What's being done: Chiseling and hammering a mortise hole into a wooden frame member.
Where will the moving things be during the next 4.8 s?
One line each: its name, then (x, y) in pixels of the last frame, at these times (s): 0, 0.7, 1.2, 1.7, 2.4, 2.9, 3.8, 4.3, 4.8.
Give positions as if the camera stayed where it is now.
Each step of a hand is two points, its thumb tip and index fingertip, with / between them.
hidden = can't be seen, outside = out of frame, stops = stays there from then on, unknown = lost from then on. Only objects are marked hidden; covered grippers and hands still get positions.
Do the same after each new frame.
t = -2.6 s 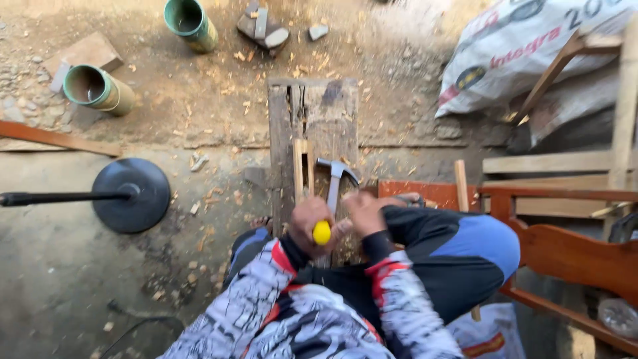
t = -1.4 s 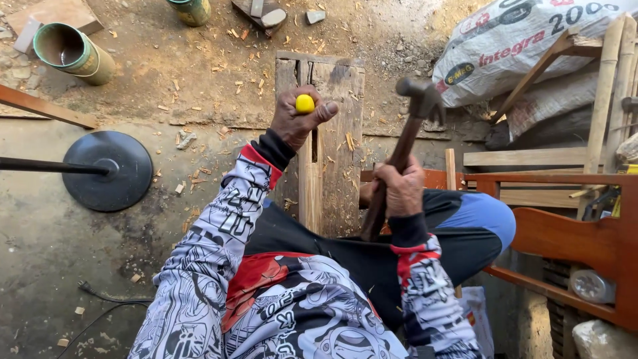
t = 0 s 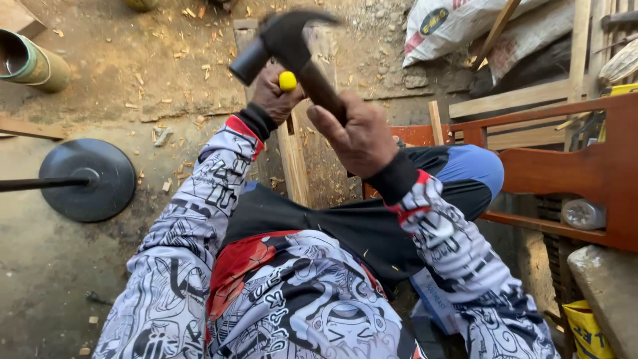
yellow-handled chisel: (287, 83) (313, 167) (287, 78) (310, 177) (306, 164) (304, 153) (304, 159) (293, 54) (291, 48)
claw hammer with dark wooden handle: (311, 80) (348, 135) (407, 70) (327, 122) (313, 100) (360, 150) (375, 134) (372, 157) (357, 86)
left hand: (310, 92)/(306, 86) (331, 165)/(317, 162) (314, 87)/(308, 81) (325, 165)/(316, 161) (304, 91)/(302, 89) (327, 155)/(309, 151) (330, 149)/(312, 156) (315, 55)/(296, 49) (312, 40)/(301, 53)
right hand: (316, 116)/(334, 118) (344, 158)/(342, 171) (383, 111)/(377, 112) (326, 142)/(331, 152) (315, 123)/(330, 129) (351, 160)/(348, 173) (372, 151)/(362, 164) (352, 190)/(357, 191) (360, 108)/(360, 123)

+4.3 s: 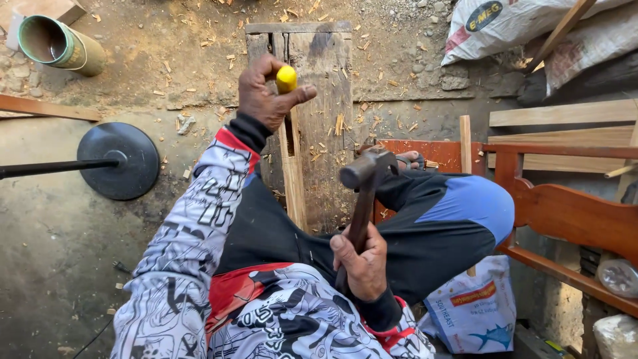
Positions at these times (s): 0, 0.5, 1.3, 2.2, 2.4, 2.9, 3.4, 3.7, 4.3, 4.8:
yellow-handled chisel: (286, 80) (289, 65) (290, 64) (286, 49) (286, 62) (267, 25) (278, 38) (295, 81) (277, 34) (281, 46)
claw hammer with dark wooden handle: (363, 207) (357, 131) (354, 16) (362, 85) (356, 85) (352, 83) (353, 84) (351, 84) (352, 74) (352, 60)
left hand: (311, 82)/(290, 72) (313, 57)/(302, 70) (315, 64)/(306, 70) (311, 51)/(302, 65) (310, 61)/(303, 73) (296, 14)/(288, 38) (306, 33)/(297, 51) (318, 72)/(306, 84) (305, 30)/(296, 46) (310, 47)/(298, 65)
right hand: (337, 242)/(345, 239) (356, 149)/(357, 162) (329, 8)/(346, 40) (364, 101)/(358, 128) (358, 100)/(355, 128) (355, 97)/(350, 126) (356, 98)/(353, 127) (355, 96)/(350, 126) (354, 87)/(350, 117) (354, 85)/(355, 109)

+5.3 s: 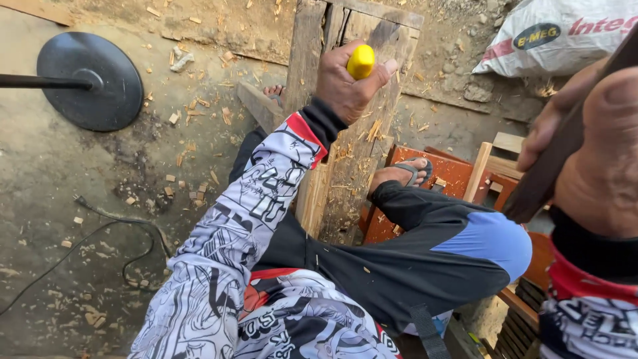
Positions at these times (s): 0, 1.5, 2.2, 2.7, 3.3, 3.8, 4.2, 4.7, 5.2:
yellow-handled chisel: (361, 64) (349, 40) (350, 55) (346, 48) (342, 61) (344, 60) (347, 188) (351, 140) (332, 174)
claw hammer with dark wooden handle: (573, 130) (445, 118) (439, 61) (460, 47) (391, 68) (429, 56) (405, 127) (431, 183) (473, 221)
left hand: (394, 64)/(371, 75) (385, 54)/(365, 64) (383, 64)/(361, 70) (376, 42)/(359, 57) (362, 57)/(354, 52) (365, 62)/(355, 61) (372, 177)/(353, 169) (376, 170)/(381, 147) (348, 202)/(350, 180)
right hand: (615, 86)/(567, 105) (429, 158)/(424, 168) (421, 107)/(429, 117) (427, 86)/(444, 77) (416, 117)/(422, 102) (419, 119)/(426, 100) (392, 180)/(399, 166) (397, 218)/(407, 210) (457, 288)/(440, 242)

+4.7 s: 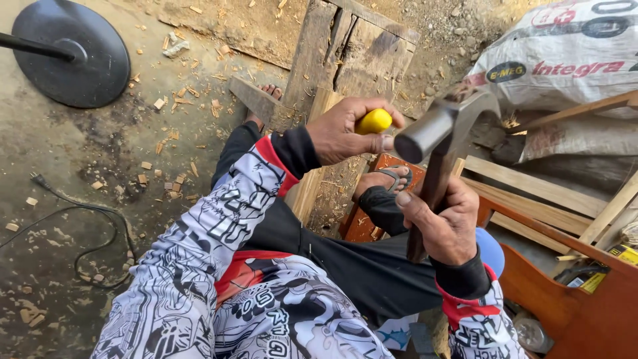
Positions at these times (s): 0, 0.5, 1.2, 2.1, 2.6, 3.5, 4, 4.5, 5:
yellow-handled chisel: (373, 122) (346, 154) (351, 153) (351, 124) (358, 100) (344, 97) (357, 154) (344, 147) (358, 129)
claw hammer with dark wooden handle: (439, 170) (492, 182) (387, 165) (410, 149) (456, 148) (466, 154) (394, 160) (372, 152) (413, 165)
left hand: (394, 150)/(398, 133) (358, 181)/(362, 162) (353, 172)/(358, 153) (373, 160)/(375, 140) (377, 119)/(369, 109) (366, 122)/(357, 114) (365, 176)/(363, 156) (362, 168)/(367, 125) (381, 150)/(365, 130)
right hand: (404, 198)/(412, 193) (478, 233)/(455, 207) (397, 189)/(397, 193) (419, 181)/(416, 188) (454, 181)/(437, 185) (457, 189)/(439, 194) (405, 185)/(410, 193) (378, 173)/(374, 177) (415, 185)/(394, 178)

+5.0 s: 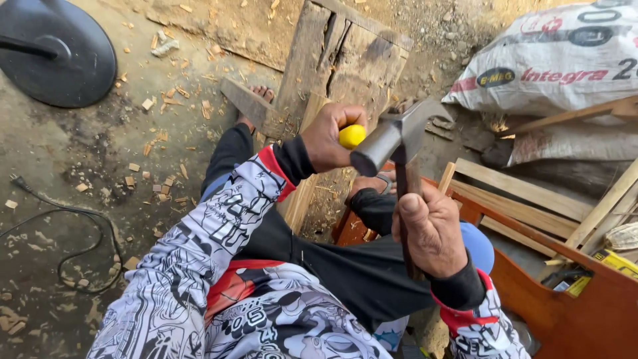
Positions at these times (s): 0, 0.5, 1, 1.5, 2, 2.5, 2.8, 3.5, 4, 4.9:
yellow-handled chisel: (351, 137) (337, 171) (334, 150) (354, 120) (363, 144) (348, 183) (366, 79) (350, 193) (352, 185) (349, 68)
claw hammer with dark wooden handle: (407, 175) (370, 181) (389, 158) (439, 149) (429, 145) (371, 186) (422, 158) (425, 149) (417, 150) (421, 145)
left hand: (375, 158)/(358, 137) (357, 179)/(343, 156) (359, 178)/(352, 156) (389, 128)/(364, 129) (391, 148)/(371, 152) (373, 180)/(362, 171) (392, 92)/(367, 99) (382, 207)/(355, 192) (388, 201)/(364, 182) (378, 72)/(355, 85)
right hand: (409, 197)/(388, 187) (378, 203)/(382, 203) (391, 182)/(383, 183) (452, 154)/(414, 169) (439, 157)/(410, 171) (381, 205)/(382, 208) (424, 175)/(396, 190) (432, 165)/(402, 181) (424, 165)/(396, 180) (427, 161)/(398, 177)

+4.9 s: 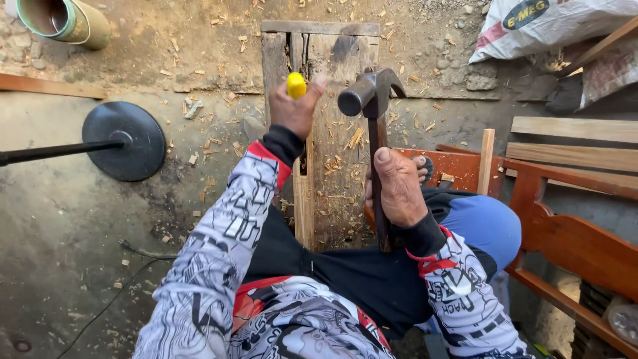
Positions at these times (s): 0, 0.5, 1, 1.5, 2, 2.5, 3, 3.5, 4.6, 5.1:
yellow-handled chisel: (296, 87) (297, 78) (279, 60) (310, 81) (293, 82) (291, 75) (294, 88) (291, 98) (313, 128) (312, 101)
claw hammer with dark wooden handle: (378, 138) (384, 139) (379, 137) (380, 144) (373, 141) (378, 147) (374, 173) (360, 177) (469, 116) (340, 117)
left hand: (323, 80)/(310, 99) (326, 73)/(311, 92) (308, 47)/(297, 73) (337, 74)/(319, 91) (321, 78)/(315, 87) (329, 69)/(313, 85) (332, 87)/(316, 105) (328, 95)/(311, 108) (344, 132)/(319, 136) (340, 112)/(325, 112)
right hand: (384, 153)/(371, 175) (390, 154)/(374, 176) (385, 154)/(372, 176) (388, 158)/(374, 178) (381, 160)/(368, 181) (378, 168)/(371, 183) (354, 201)/(365, 199) (346, 210)/(355, 198) (438, 140)/(497, 77) (355, 150)/(352, 103)

